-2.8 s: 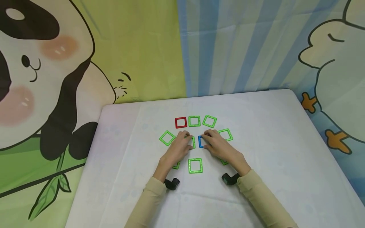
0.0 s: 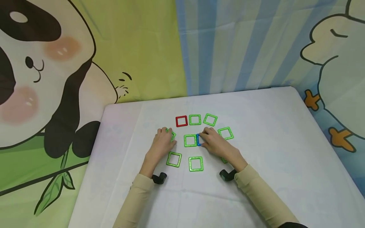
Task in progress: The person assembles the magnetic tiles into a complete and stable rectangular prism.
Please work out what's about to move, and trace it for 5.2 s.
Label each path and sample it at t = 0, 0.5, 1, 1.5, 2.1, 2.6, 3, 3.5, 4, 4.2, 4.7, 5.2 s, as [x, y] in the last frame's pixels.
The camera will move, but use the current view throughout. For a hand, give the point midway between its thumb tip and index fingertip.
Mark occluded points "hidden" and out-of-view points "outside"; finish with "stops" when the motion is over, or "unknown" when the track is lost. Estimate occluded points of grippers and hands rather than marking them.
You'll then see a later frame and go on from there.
green square magnetic tile: [169, 136] [171, 136] [177, 136] [180, 137] [182, 138] stops
left hand: [171, 136] [169, 134] [176, 135] [180, 137] [182, 139] [183, 133] stops
right hand: [198, 140] [198, 140] [198, 140] [198, 140] [198, 140] [198, 140] [199, 140] [205, 136] [217, 134] [221, 133] [223, 132] [224, 131]

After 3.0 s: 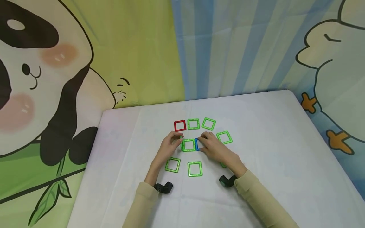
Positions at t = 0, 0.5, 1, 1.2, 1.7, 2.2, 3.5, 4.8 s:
green square magnetic tile: [224, 137] [224, 137] [224, 137] [224, 137] [223, 137] [223, 138] [219, 142] [201, 148]
right hand: [197, 144] [203, 140] [216, 138] [219, 137] [221, 136] [222, 134] [219, 140] [200, 148]

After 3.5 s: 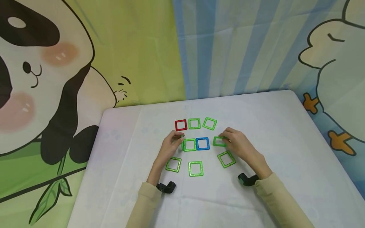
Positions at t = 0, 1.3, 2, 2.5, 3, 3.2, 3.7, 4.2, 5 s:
green square magnetic tile: [220, 142] [202, 148] [195, 150] [190, 150] stops
right hand: [220, 140] [202, 148] [194, 149] [188, 149] [187, 148] [187, 149] [195, 148] [197, 157] [194, 164]

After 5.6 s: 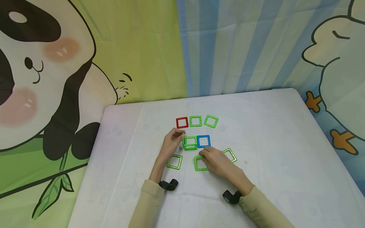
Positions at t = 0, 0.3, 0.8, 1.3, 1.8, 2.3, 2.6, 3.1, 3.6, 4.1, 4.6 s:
green square magnetic tile: [201, 163] [203, 160] [204, 153] [205, 149] stops
right hand: [198, 158] [201, 155] [203, 151] [204, 147] [202, 146] [203, 144] [204, 145] [213, 147] [222, 150] stops

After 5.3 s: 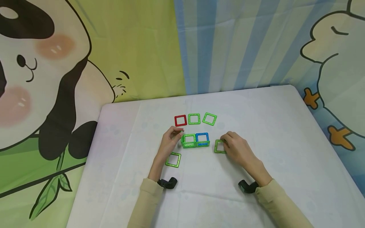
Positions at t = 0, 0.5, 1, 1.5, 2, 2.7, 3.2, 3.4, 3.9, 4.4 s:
green square magnetic tile: [182, 139] [182, 139] [182, 138] [182, 139] [183, 139] [183, 139] [182, 138] [182, 138] [185, 133] [187, 130]
green square magnetic tile: [203, 144] [203, 144] [203, 144] [203, 144] [203, 144] [203, 144] [203, 144] [203, 144] [200, 148] [196, 150]
green and red square magnetic tile: [221, 146] [218, 139] [216, 136] [213, 136] [211, 137] [209, 137] [209, 137] [209, 137] [209, 144] [205, 149]
left hand: [182, 132] [182, 132] [182, 131] [182, 132] [182, 131] [182, 131] [178, 137] [179, 139] [179, 136] [180, 132]
right hand: [221, 142] [221, 137] [219, 134] [214, 134] [210, 135] [211, 132] [211, 132] [211, 133] [213, 138] [211, 145]

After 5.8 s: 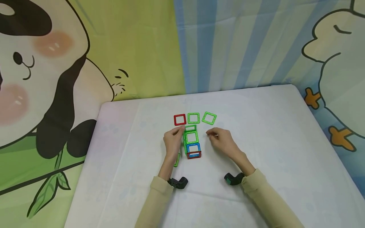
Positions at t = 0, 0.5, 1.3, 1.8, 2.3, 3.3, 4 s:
green square magnetic tile: [209, 118] [208, 118] [209, 122] [209, 127] [203, 131] [198, 133] [198, 133]
right hand: [207, 136] [209, 119] [209, 121] [206, 127] [202, 132] [197, 133] [198, 122]

